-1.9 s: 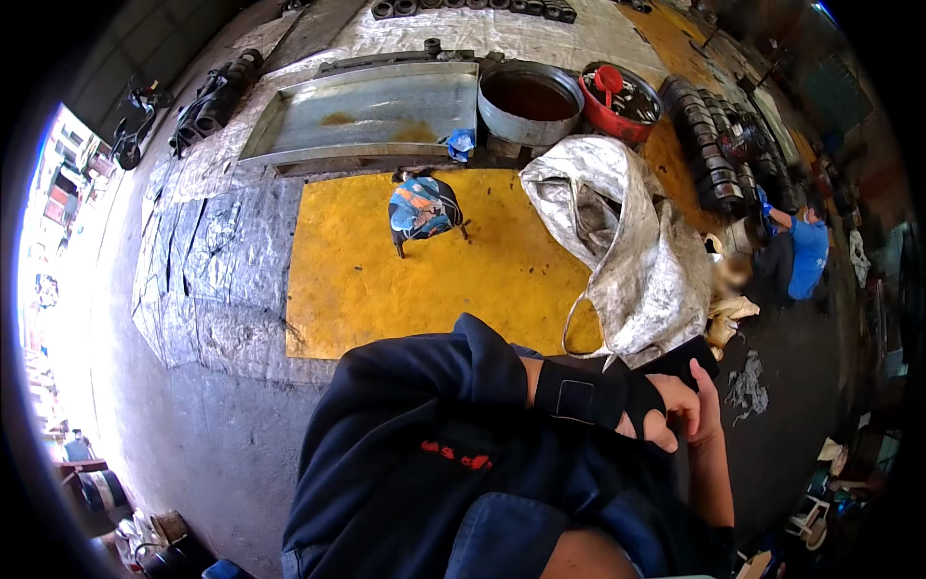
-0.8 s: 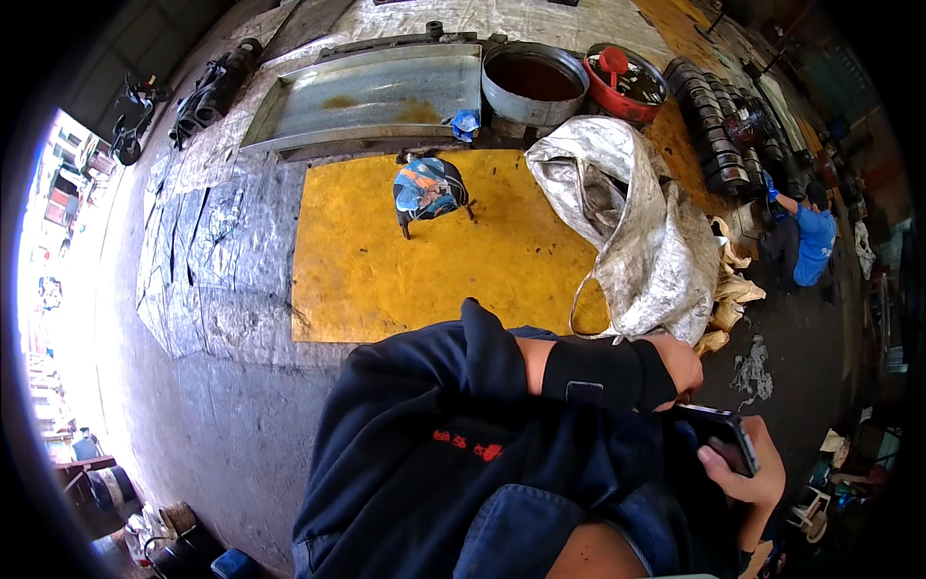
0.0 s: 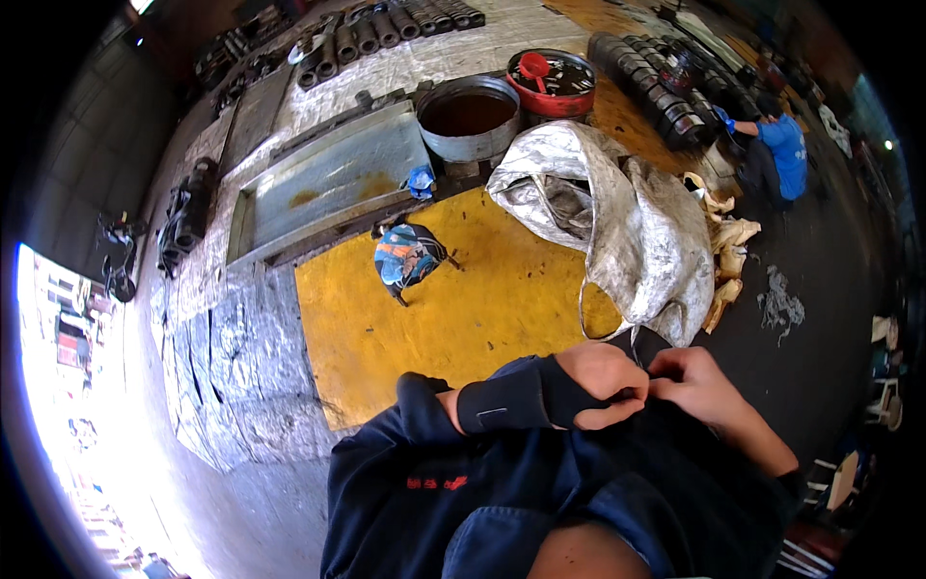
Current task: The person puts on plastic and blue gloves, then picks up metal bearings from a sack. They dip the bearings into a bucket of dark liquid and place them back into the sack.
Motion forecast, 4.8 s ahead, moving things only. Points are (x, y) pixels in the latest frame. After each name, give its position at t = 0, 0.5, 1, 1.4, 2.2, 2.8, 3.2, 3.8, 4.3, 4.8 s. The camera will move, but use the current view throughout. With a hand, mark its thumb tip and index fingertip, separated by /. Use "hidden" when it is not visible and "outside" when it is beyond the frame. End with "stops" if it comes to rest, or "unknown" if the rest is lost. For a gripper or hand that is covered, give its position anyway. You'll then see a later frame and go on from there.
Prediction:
left hand: (634, 407)/(637, 400) (536, 363)/(540, 360) (456, 355)/(468, 360) (468, 350)/(478, 358) (473, 358)/(480, 363) (477, 357)/(484, 363) (477, 355)/(484, 362) (485, 352)/(492, 359) (506, 338)/(511, 348) (508, 323)/(513, 336)
right hand: (649, 390)/(650, 382) (628, 406)/(625, 395) (626, 407)/(606, 393) (621, 404)/(605, 392) (629, 393)/(619, 380) (631, 396)/(623, 386) (624, 388)/(615, 383) (634, 390)/(629, 386) (656, 367)/(648, 358) (662, 341)/(650, 329)

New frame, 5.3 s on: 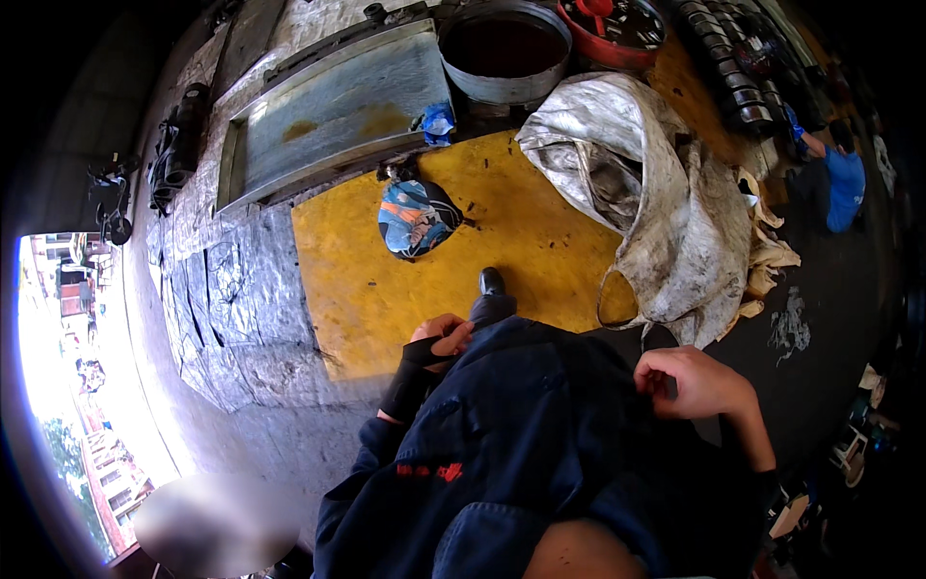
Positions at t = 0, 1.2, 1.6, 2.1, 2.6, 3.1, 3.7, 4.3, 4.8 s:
small stool with blue and orange seat: (417, 217) (417, 217) (417, 217) (406, 236) (384, 248) (408, 262) hidden hidden hidden
left hand: (469, 323)/(468, 331) (489, 204)/(474, 204) (430, 189)/(426, 191) (503, 123)/(501, 126) (537, 134)/(535, 139) (549, 126)/(548, 133) (521, 98)/(524, 97) (444, 152)/(443, 133) (445, 140)/(447, 128)
right hand: (657, 406)/(647, 389) (570, 238)/(571, 235) (538, 206)/(532, 211) (437, 232)/(436, 235) (416, 227)/(423, 228) (437, 263)/(440, 265) (527, 187)/(534, 193) (586, 221)/(591, 229) (591, 238)/(595, 245)

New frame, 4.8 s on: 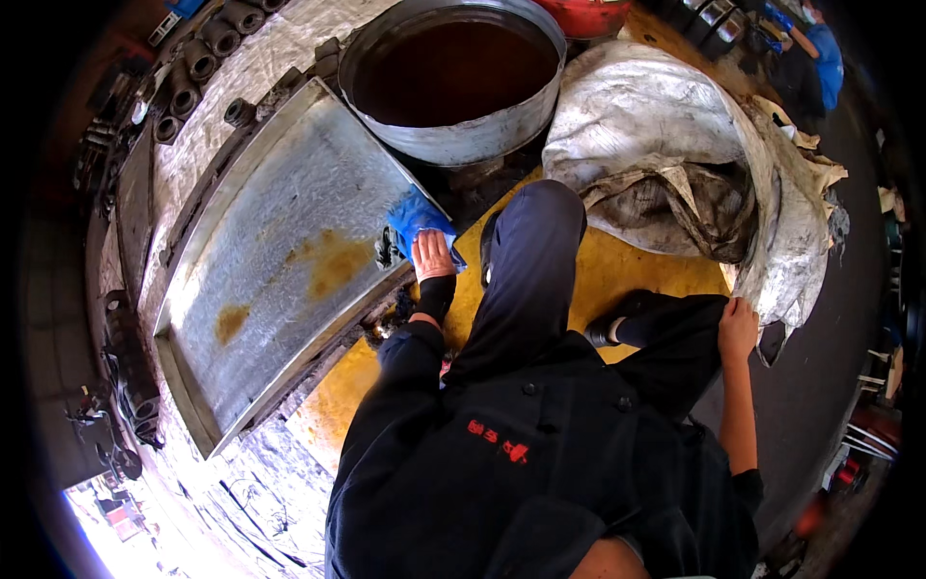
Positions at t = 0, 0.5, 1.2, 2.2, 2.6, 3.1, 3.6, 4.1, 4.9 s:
clear plastic glove: hidden hidden hidden (620, 225) (656, 265) (659, 287) (683, 282) (663, 297) (651, 278)
clear plastic glove: hidden hidden hidden (580, 232) (611, 279) (596, 307) (586, 317) (600, 325) (573, 291)
left hand: (443, 250)/(437, 229) (433, 244)/(425, 237) (428, 243)/(423, 248) (585, 188)/(605, 202) (632, 264)/(636, 250) (636, 285)/(636, 275) (615, 290)/(617, 286) (648, 288)/(651, 281) (612, 253)/(609, 255)
right hand: (732, 300)/(736, 306) (732, 300)/(735, 302) (763, 314)/(756, 302) (721, 304)/(716, 280) (670, 283)/(671, 274) (679, 295)/(696, 269) (715, 281)/(701, 287) (680, 290)/(665, 287) (714, 297)/(711, 287)

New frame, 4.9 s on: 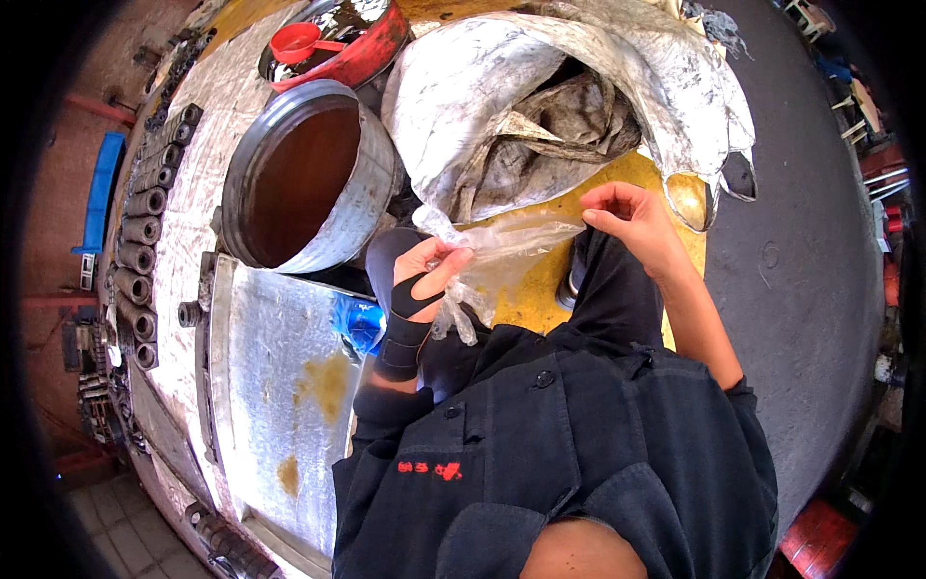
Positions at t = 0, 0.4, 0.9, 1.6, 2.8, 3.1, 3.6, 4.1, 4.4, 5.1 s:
clear plastic glove: (514, 246) (530, 260) (515, 268) (514, 234) (557, 177) (540, 180) hidden hidden hidden hidden
clear plastic glove: (456, 307) (472, 311) (498, 322) hidden (557, 288) (558, 295) (532, 302) (467, 252) (488, 218) (454, 243)
left hand: (464, 254)/(468, 254) (492, 263)/(491, 255) (519, 261)/(508, 256) (513, 252)/(507, 251) (581, 271)/(552, 248) (560, 246)/(544, 233) (529, 247)/(534, 249) (422, 224)/(435, 194) (466, 243)/(456, 201) (423, 228)/(423, 216)
right hand: (588, 213)/(583, 204) (551, 228)/(545, 217) (521, 251)/(523, 249) (521, 269)/(516, 265) (575, 111)/(512, 111) (578, 99)/(479, 95) (597, 100)/(570, 97) (490, 228)/(484, 251) (494, 230)/(495, 215) (550, 188)/(545, 184)

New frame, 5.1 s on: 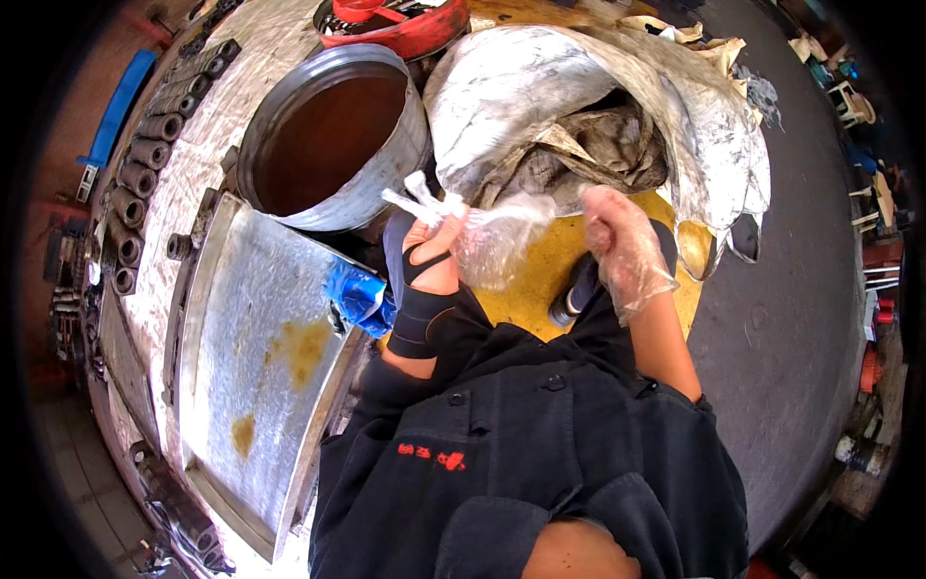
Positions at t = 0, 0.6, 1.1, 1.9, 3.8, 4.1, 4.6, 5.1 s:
clear plastic glove: (485, 232) (502, 238) (549, 232) (558, 267) (503, 235) (514, 241) (495, 261) (492, 272)
left hand: (459, 209)/(461, 198) (471, 210)/(472, 200) (461, 217)/(464, 219) (550, 266)/(552, 246) (492, 241)/(509, 216) (478, 223)/(522, 204) (489, 218)/(509, 203) (525, 233)/(526, 205)
right hand: (588, 202)/(582, 197) (531, 239)/(530, 236) (619, 216)/(620, 225) (556, 240)/(571, 247) (499, 301)/(508, 288) (495, 305)/(503, 296) (490, 342)/(495, 331) (493, 351)/(504, 342)

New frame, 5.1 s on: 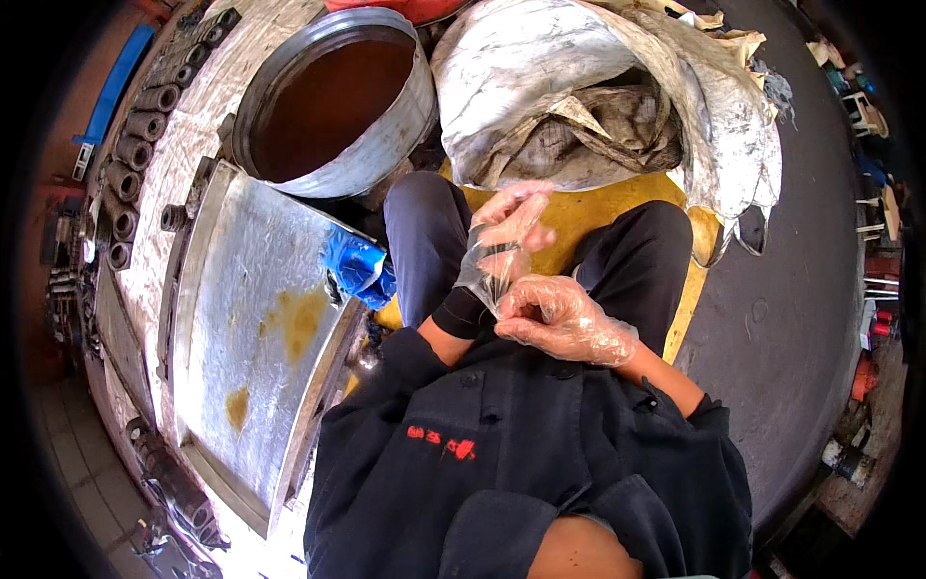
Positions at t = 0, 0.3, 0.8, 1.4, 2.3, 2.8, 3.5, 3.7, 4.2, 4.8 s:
left hand: (540, 206)/(541, 177) (556, 208)/(571, 185) (575, 409)/(616, 409) (490, 238)/(601, 197) (508, 247)/(531, 202) (521, 249)/(527, 212) (518, 246)/(533, 224) (526, 247)/(537, 231) (526, 243)/(539, 224) (525, 261)/(537, 231)
right hand: (502, 331)/(514, 322) (504, 342)/(508, 333) (497, 296)/(471, 309) (454, 279)/(443, 281) (568, 227)/(565, 231) (570, 220)/(567, 228) (568, 253)/(570, 239) (569, 256)/(576, 242) (582, 231)/(586, 223) (571, 252)/(573, 241)

